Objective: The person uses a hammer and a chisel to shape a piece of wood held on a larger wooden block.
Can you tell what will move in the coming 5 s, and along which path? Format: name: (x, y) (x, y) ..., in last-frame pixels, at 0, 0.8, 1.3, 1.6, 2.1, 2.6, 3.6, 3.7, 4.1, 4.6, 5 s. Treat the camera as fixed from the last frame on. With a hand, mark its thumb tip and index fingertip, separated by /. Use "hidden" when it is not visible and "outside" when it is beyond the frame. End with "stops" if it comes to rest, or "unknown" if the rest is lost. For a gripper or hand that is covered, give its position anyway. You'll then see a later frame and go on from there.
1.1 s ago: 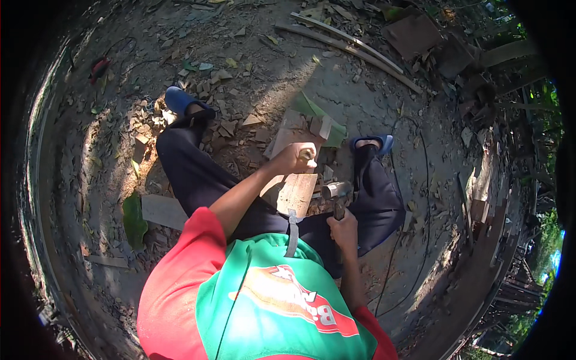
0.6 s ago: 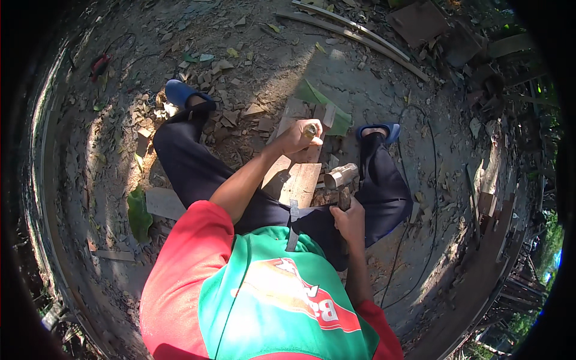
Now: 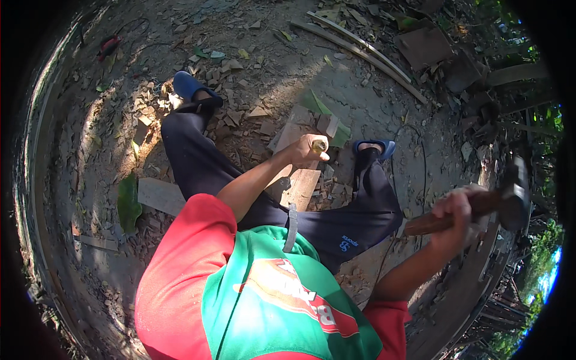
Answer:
metal-headed hammer with wooden handle: (491, 202) (333, 185) (302, 206) (303, 209) (305, 209) (306, 211) (307, 207) (313, 205) (342, 203) (360, 190) (349, 126)
chisel with yellowish handle: (319, 147) (320, 144) (306, 182) (292, 71) (307, 158) (305, 173) (305, 172) (311, 173) (312, 175) (318, 169) (319, 119)
left hand: (327, 160)/(321, 153) (328, 157)/(324, 150) (304, 185)/(313, 180) (308, 76)/(298, 73) (316, 162)/(314, 154) (311, 191)/(312, 180) (315, 185)/(317, 170) (315, 182)/(320, 171) (316, 178)/(319, 170) (322, 168)/(323, 161) (329, 138)/(327, 129)
right hand: (461, 193)/(470, 188) (330, 211)/(334, 205) (309, 225)/(318, 221) (310, 227)/(318, 223) (310, 227)/(320, 223) (312, 230)/(321, 226) (313, 225)/(321, 221) (316, 223)/(322, 218) (340, 222)/(344, 223) (344, 203)/(348, 200) (341, 151)/(343, 152)

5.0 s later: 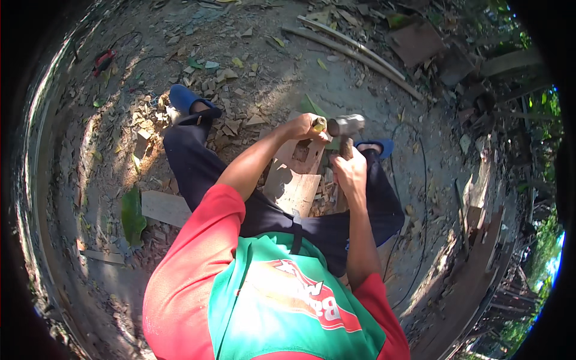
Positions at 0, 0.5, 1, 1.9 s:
metal-headed hammer with wooden handle: (347, 132) (340, 155) (334, 173) (307, 196)
chisel with yellowish handle: (318, 126) (327, 136) (323, 131) (306, 111)
left hand: (328, 144)/(326, 136) (334, 150)/(326, 144) (332, 144)/(327, 140) (321, 120)/(311, 119)

